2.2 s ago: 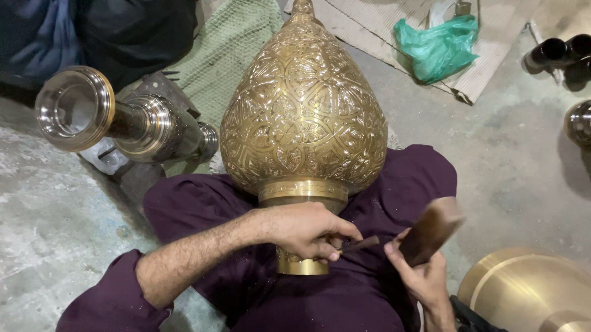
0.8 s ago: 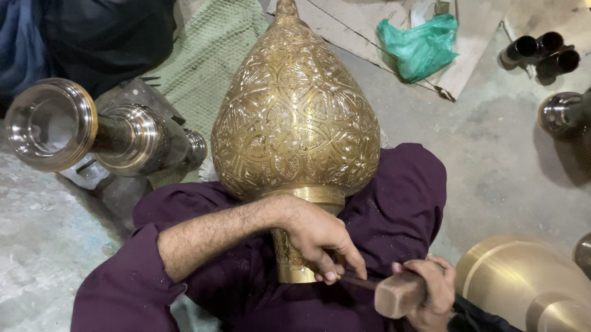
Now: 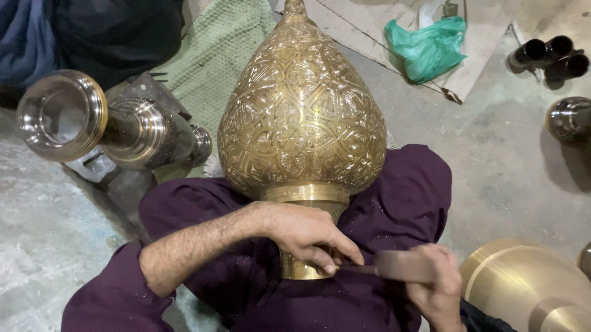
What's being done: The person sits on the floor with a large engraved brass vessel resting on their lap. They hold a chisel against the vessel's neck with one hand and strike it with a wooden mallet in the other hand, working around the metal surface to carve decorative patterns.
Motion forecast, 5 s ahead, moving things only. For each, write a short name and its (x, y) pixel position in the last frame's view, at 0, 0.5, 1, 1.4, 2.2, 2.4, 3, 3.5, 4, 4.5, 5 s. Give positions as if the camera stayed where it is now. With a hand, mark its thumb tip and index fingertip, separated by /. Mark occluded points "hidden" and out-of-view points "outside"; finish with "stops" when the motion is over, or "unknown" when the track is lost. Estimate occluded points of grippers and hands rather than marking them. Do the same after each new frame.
wooden mallet: (406, 267) (399, 238) (374, 197) (369, 188) (366, 183) (359, 191) (355, 192) (352, 198) (348, 209) (339, 209) (359, 219)
small metal chisel: (356, 268) (341, 235) (329, 231) (328, 228) (324, 226) (325, 231) (316, 238) (306, 260) (302, 270) (300, 263) hidden
left hand: (331, 275)/(359, 265) (328, 255)/(344, 230) (329, 250)/(330, 221) (329, 247)/(328, 219) (328, 248)/(322, 223) (331, 248)/(327, 228) (325, 254)/(314, 237) (319, 262)/(305, 253) (314, 270)/(307, 260) (315, 270)/(308, 263) (314, 277)/(303, 263)
right hand: (404, 262)/(415, 252) (388, 243)/(398, 232) (396, 216)/(392, 191) (394, 209)/(384, 181) (393, 202)/(377, 174) (394, 200)/(378, 171) (393, 191)/(374, 162) (387, 187)/(368, 173) (390, 191)/(369, 177) stops

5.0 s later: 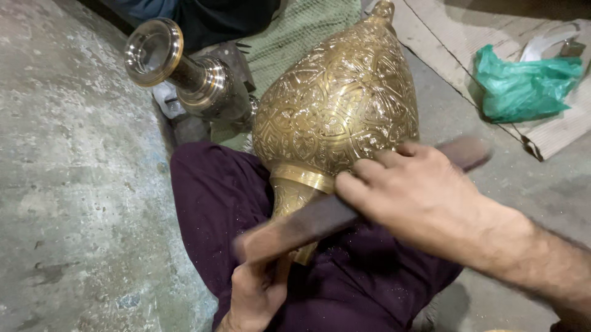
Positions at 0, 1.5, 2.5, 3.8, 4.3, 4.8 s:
wooden mallet: (332, 212) (312, 239) (349, 238) (391, 189) (360, 197) (376, 209)
left hand: (286, 255)/(280, 237) (296, 261)/(302, 241) (294, 265)/(312, 251) (309, 230)/(320, 202) (309, 230)/(320, 209) (315, 234)/(322, 217)
right hand: (376, 203)/(356, 179) (359, 219)/(342, 199) (386, 220)/(363, 195) (400, 213)/(409, 192) (382, 214)/(385, 185) (390, 226)/(398, 207)

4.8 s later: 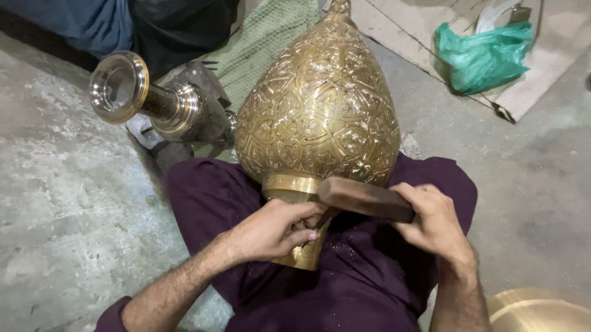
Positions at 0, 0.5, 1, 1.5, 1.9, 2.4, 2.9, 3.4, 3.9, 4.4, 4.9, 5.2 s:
wooden mallet: (371, 200) (395, 207) (412, 244) (396, 278) (394, 295) (433, 279) (420, 248) (418, 248) (408, 247) (439, 257) (395, 215) (375, 198)
small metal chisel: (323, 219) (332, 222) (342, 241) (340, 267) (338, 273) (340, 258) (335, 243) (335, 244) (331, 244) (328, 244) (308, 215) (312, 214)
left hand: (318, 238)/(320, 219) (316, 241)/(333, 217) (319, 252)/(347, 239) (315, 264)/(348, 264) (311, 268)/(344, 280) (313, 260)/(342, 258) (311, 252)/(337, 242) (310, 254)/(336, 245) (308, 255)/(336, 243) (304, 254)/(329, 240) (299, 237)/(314, 215) (308, 234)/(312, 211)
right hand: (387, 214)/(391, 195) (389, 227)/(399, 207) (391, 263)/(405, 253) (384, 268)/(400, 269) (394, 284)/(415, 279) (395, 268)/(414, 266) (391, 256)/(404, 249) (398, 261)/(409, 250) (401, 254)/(417, 249) (398, 256)/(414, 245) (390, 238)/(402, 222) (397, 218)/(394, 194)

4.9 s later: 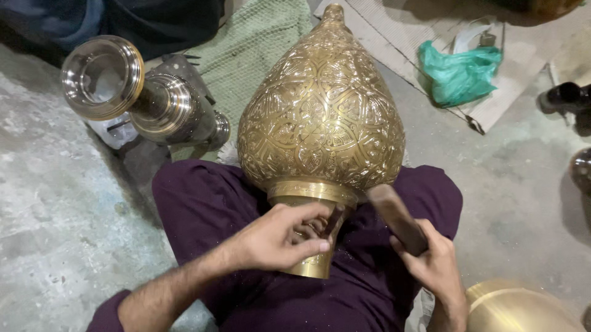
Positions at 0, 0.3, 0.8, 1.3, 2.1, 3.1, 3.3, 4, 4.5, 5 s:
wooden mallet: (399, 219) (379, 204) (405, 181) (403, 171) (378, 190) (359, 205) (365, 232) (364, 205) (361, 200) (359, 208)
small metal chisel: (331, 223) (332, 221) (335, 223) (335, 225) (335, 225) (306, 257) (308, 256) (316, 251) stops
left hand: (325, 246)/(336, 223) (330, 243)/(331, 219) (332, 242)/(336, 211) (332, 244)/(336, 211) (334, 243)/(335, 210) (315, 263)/(308, 251) (318, 278)/(319, 268) (322, 261)/(317, 253) (326, 262)/(319, 252) (323, 259)/(319, 256)
right hand: (394, 242)/(406, 226) (401, 223)/(399, 200) (394, 214)/(397, 192) (396, 210)/(398, 182) (397, 211)/(396, 187) (415, 204)/(398, 181) (419, 215)/(393, 189) (411, 201)/(391, 177) (399, 207)/(382, 182) (399, 207)/(380, 179)

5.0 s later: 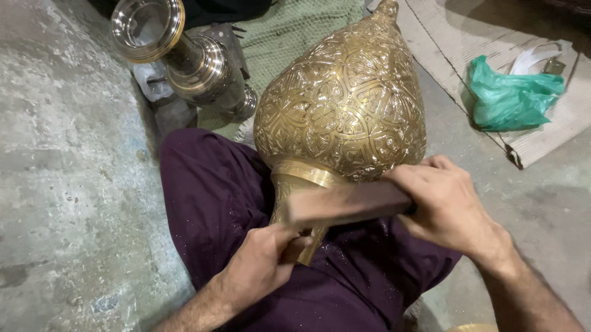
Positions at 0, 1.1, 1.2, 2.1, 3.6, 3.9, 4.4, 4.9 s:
wooden mallet: (356, 203) (353, 201) (350, 212) (420, 194) (386, 208) (383, 201) (380, 209) (436, 199)
small metal chisel: (304, 232) (312, 232) (311, 230) (300, 206) (328, 219) (327, 218) (326, 220) (305, 193)
left hand: (307, 244)/(304, 240) (305, 250)/(309, 233) (310, 251)/(315, 241) (297, 220)/(300, 201) (318, 236)/(331, 212) (318, 237)/(330, 209) (318, 236)/(330, 214) (303, 214)/(308, 196)
right hand: (397, 213)/(383, 178) (388, 213)/(374, 186) (390, 215)/(375, 184) (404, 222)/(415, 199) (392, 231)/(397, 206) (398, 224)/(403, 202) (396, 230)/(398, 205) (410, 218)/(419, 201)

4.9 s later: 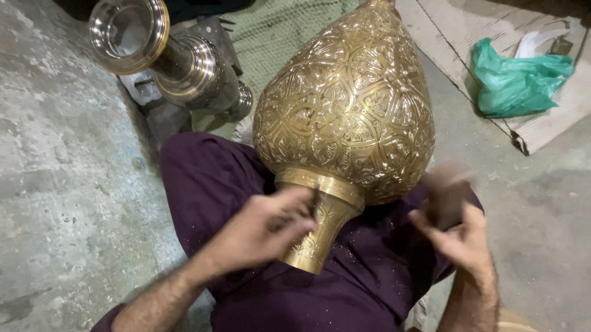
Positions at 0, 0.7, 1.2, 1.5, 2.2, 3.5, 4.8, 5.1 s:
wooden mallet: (445, 198) (460, 188) (459, 187) (456, 187) (445, 187) (394, 190) (409, 237) (454, 270)
small metal chisel: (313, 205) (240, 169) (297, 186) (326, 189) (343, 197) (350, 201) (363, 226) (364, 234)
left hand: (312, 227)/(316, 207) (246, 180)/(245, 164) (295, 207)/(304, 186) (323, 209)/(331, 176) (334, 217)/(345, 183) (338, 220)/(345, 200) (340, 236)/(368, 222) (343, 240)/(371, 230)
right hand: (419, 218)/(428, 201) (427, 192)/(436, 186) (425, 190)/(433, 185) (420, 192)/(432, 186) (408, 214)/(426, 198) (404, 213)/(413, 194) (399, 251)/(416, 242) (398, 265)/(411, 262)

